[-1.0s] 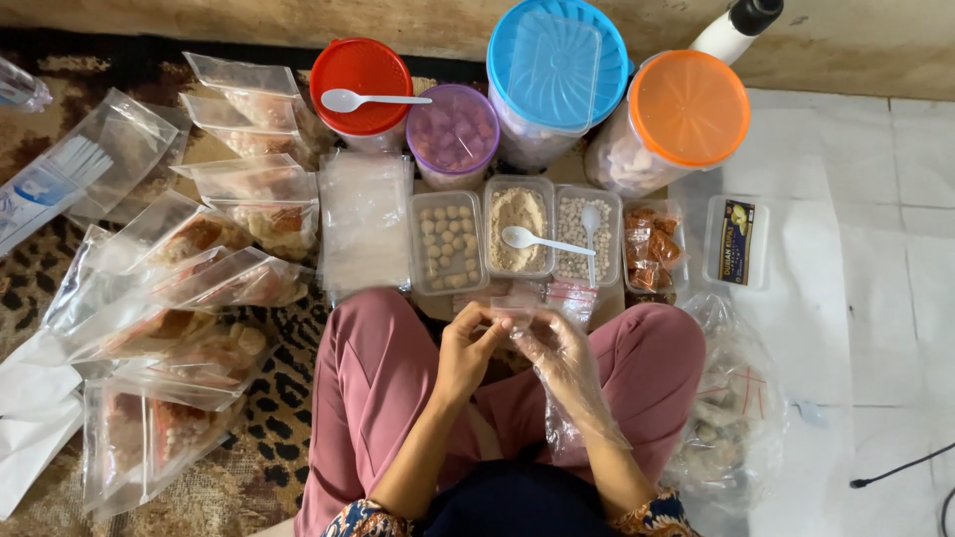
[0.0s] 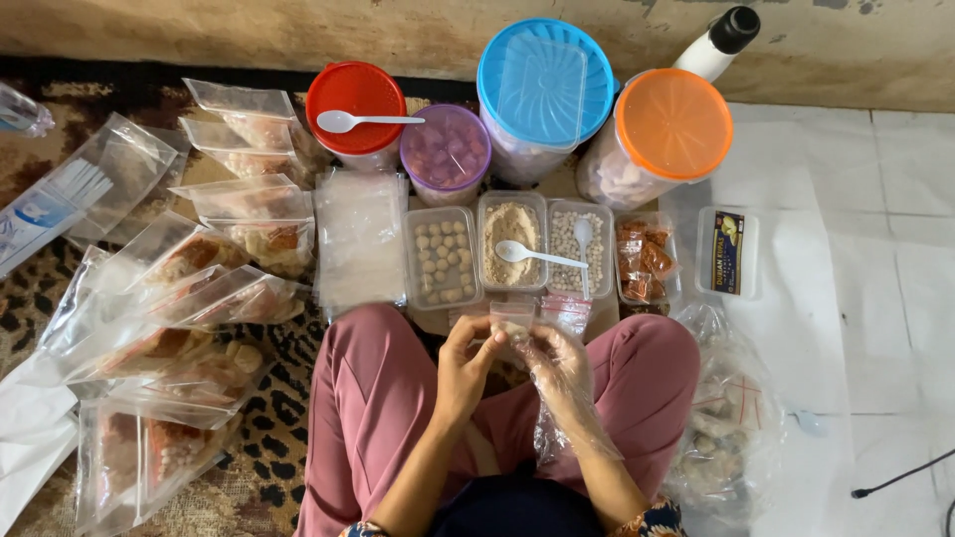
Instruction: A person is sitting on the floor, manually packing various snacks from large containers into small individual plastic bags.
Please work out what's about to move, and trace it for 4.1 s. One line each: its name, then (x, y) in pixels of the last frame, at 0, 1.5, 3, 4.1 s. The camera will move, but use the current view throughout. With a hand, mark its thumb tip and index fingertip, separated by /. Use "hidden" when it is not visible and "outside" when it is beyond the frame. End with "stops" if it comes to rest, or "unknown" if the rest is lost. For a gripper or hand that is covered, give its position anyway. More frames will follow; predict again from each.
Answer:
left hand: (506, 332)/(503, 321) (512, 306)/(513, 307) (518, 313)/(518, 315) (512, 316)/(511, 325)
right hand: (510, 335)/(514, 333) (513, 308)/(516, 308) (528, 312)/(529, 314) (526, 310)/(536, 314)

